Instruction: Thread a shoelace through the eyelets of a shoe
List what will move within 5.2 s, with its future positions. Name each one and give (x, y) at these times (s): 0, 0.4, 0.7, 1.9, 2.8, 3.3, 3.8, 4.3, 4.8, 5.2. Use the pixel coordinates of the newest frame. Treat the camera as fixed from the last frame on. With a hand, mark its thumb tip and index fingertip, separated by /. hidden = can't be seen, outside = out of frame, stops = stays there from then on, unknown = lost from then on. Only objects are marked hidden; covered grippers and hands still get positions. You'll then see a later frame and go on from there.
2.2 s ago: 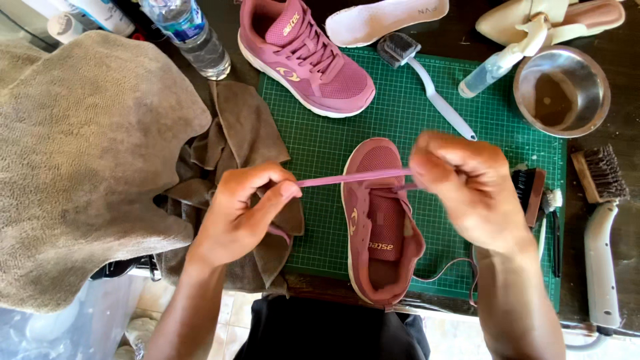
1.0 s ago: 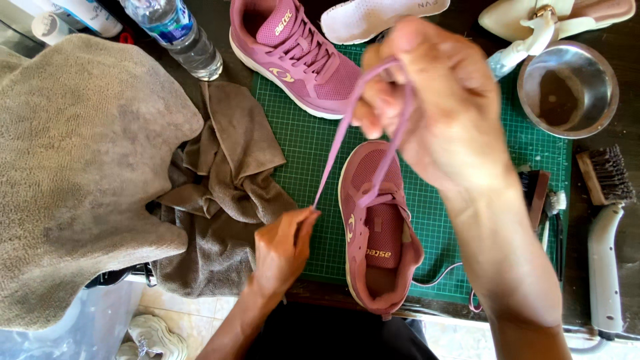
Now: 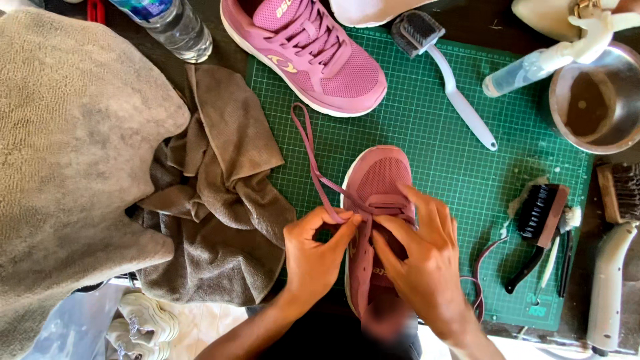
pink sneaker: (378, 230) (377, 229) (378, 231) (384, 259) (389, 249) (400, 256) (383, 247) (425, 286) (451, 292) (451, 292)
pink shoelace: (320, 180) (318, 177) (317, 179) (393, 233) (385, 221) (437, 274) (414, 269) (415, 300) (481, 249) (490, 282)
left hand: (358, 216)/(351, 221) (360, 211)/(354, 220) (362, 217)/(361, 220) (364, 234)/(340, 242) (371, 250)/(353, 217) (368, 243)/(369, 213) (346, 237)/(358, 203) (430, 251)/(442, 232) (442, 218)/(479, 202) outside/(562, 260)
right hand: (374, 226)/(377, 218) (375, 224)/(373, 216) (374, 224)/(372, 218) (461, 274)/(478, 243) (420, 251)/(420, 246) (528, 343)/(527, 350) outside (412, 244)/(410, 240) (509, 280)/(525, 272) (519, 304)/(521, 290)

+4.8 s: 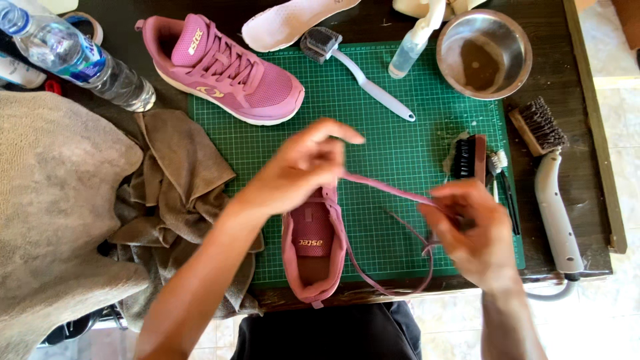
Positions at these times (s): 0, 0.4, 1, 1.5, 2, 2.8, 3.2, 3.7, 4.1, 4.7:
pink sneaker: (312, 220) (312, 220) (312, 220) (315, 196) (315, 202) (312, 202) (315, 201) (307, 204) stops
pink shoelace: (385, 188) (398, 212) (339, 136) (359, 129) (362, 127) (359, 131) (358, 129) (304, 182) (311, 187) (314, 182)
left hand: (342, 169)/(360, 146) (406, 241)/(421, 167) (296, 66)/(293, 82) (319, 163)/(312, 168) (319, 188)/(315, 195) (325, 189)/(328, 186) (301, 180)/(307, 179) (205, 187)/(211, 192) (270, 212)/(260, 221) (292, 196)/(281, 210)
right hand: (423, 211)/(430, 199) (424, 222)/(424, 211) (388, 221)/(387, 212) (341, 187)/(343, 178) (339, 187)/(341, 182) (337, 187)/(336, 184) (337, 197)/(347, 189) (339, 184)/(350, 169) (330, 209)/(343, 201) (324, 206)/(338, 200)

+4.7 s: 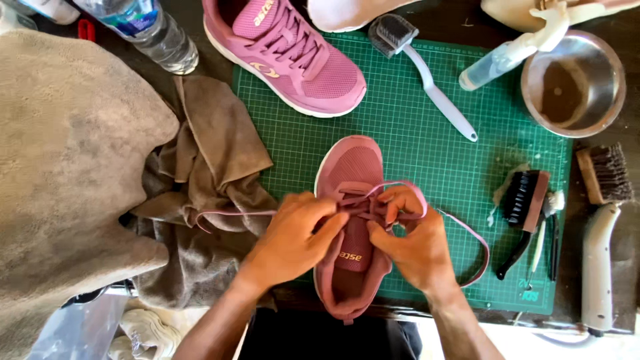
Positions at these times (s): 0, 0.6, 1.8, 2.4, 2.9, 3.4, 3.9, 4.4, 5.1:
pink sneaker: (352, 226) (352, 224) (348, 227) (333, 230) (333, 230) (333, 230) (333, 230) (333, 230) (328, 224)
pink shoelace: (368, 200) (359, 206) (353, 202) (327, 219) (295, 218) (264, 255) (289, 212) (229, 182) (257, 190)
left hand: (346, 215)/(328, 225) (329, 229)/(315, 192) (339, 207)/(320, 231) (284, 237)/(285, 231) (230, 231)/(227, 227) (276, 253)/(264, 252) (263, 240)/(257, 232) (285, 247)/(285, 238) (306, 222)/(299, 225)
right hand: (370, 225)/(388, 223) (375, 223)/(378, 193) (373, 219)/(373, 203) (377, 222)/(381, 193) (360, 201)/(361, 220) (255, 278)/(280, 275) (300, 209)/(325, 233) (196, 175)/(208, 124) (325, 230)/(318, 223)

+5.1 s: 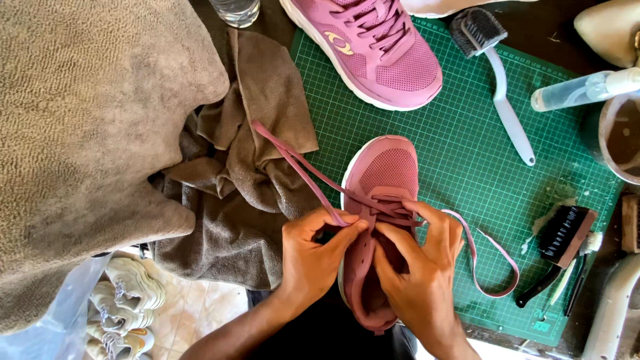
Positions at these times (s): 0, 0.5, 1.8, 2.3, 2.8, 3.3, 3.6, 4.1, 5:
pink sneaker: (380, 228) (380, 228) (386, 234) (388, 236) (391, 236) (391, 239) (406, 233) (401, 233) (401, 230)
pink shoelace: (315, 178) (314, 176) (394, 216) (396, 219) (396, 219) (396, 216) (418, 219) (421, 233) (420, 239)
left hand: (363, 223)/(355, 224) (363, 220)/(356, 226) (382, 239)/(387, 241) (388, 244)/(386, 249) (391, 239)/(391, 243) (405, 300)/(391, 224) (370, 269)/(366, 226) (360, 274)/(356, 219) (370, 239)/(370, 230)
right hand: (380, 234)/(376, 227) (377, 231)/(373, 226) (378, 247)/(405, 246) (398, 247)/(400, 249) (411, 251)/(409, 240) (415, 246)/(413, 247) (444, 253)/(442, 252) (603, 297)/(605, 291) (478, 278)/(473, 272)

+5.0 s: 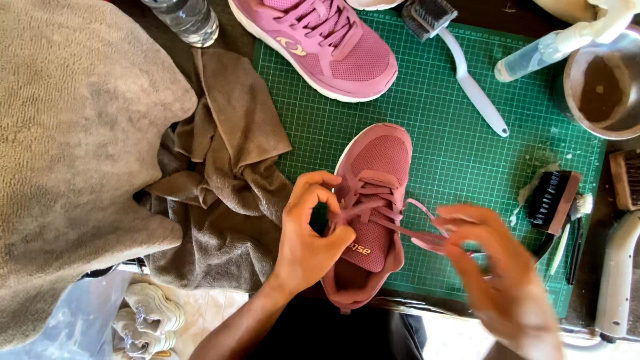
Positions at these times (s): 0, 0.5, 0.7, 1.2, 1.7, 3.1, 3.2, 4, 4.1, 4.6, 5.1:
pink sneaker: (368, 214) (370, 217) (372, 218) (379, 222) (397, 227) (405, 243) (405, 243) (390, 207) (388, 206) (385, 208) (381, 212)
pink shoelace: (385, 220) (412, 240) (387, 217) (384, 228) (407, 223) (424, 183) (414, 185) (425, 168) (423, 167) (427, 177) (421, 190)
left hand: (339, 226)/(335, 217) (342, 225)/(346, 201) (349, 229)/(350, 197) (344, 224)/(346, 204) (400, 216)/(409, 212) (390, 101)/(373, 117) (420, 106)/(408, 123) (397, 215)/(389, 216) (397, 216)/(391, 218) (401, 216)/(401, 216) (391, 219)/(392, 222)
right hand: (447, 251)/(440, 245) (498, 297)/(493, 275) (430, 262)/(427, 223) (406, 260)/(407, 272) (426, 248)/(426, 221) (487, 287)/(487, 271) (459, 290)/(458, 282) (400, 218)/(412, 217) (400, 218)/(409, 219) (400, 220)/(406, 222) (392, 227)/(404, 219)

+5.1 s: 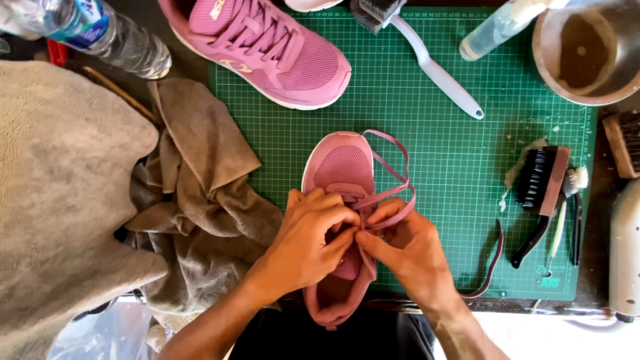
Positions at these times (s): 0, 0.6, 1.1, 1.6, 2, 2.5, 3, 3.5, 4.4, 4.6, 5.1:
pink sneaker: (340, 226) (335, 227) (310, 231) (315, 228) (312, 227) (313, 228) (320, 228) (323, 234) (319, 237) (317, 236) (320, 231)
pink shoelace: (390, 192) (366, 202) (360, 200) (347, 207) (347, 208) (338, 210) (320, 228) (333, 222) (338, 224) (344, 217) (340, 222)
left hand: (354, 231)/(355, 234) (313, 227)/(314, 231) (319, 252)/(319, 254) (316, 268)/(319, 254) (317, 274)/(326, 268) (316, 236)/(316, 236) (265, 231)/(280, 228) (290, 260)/(281, 229) (315, 251)/(308, 244) (312, 250)/(307, 245) (319, 240)/(302, 239)
right hand: (360, 237)/(371, 227) (362, 235)/(386, 222) (369, 261)/(367, 242) (331, 236)/(336, 238) (339, 235)/(341, 234) (336, 233)/(333, 233) (334, 246)/(350, 222) (341, 249)/(359, 210) (360, 223)/(357, 217) (377, 205)/(373, 219) (352, 263)/(381, 247)

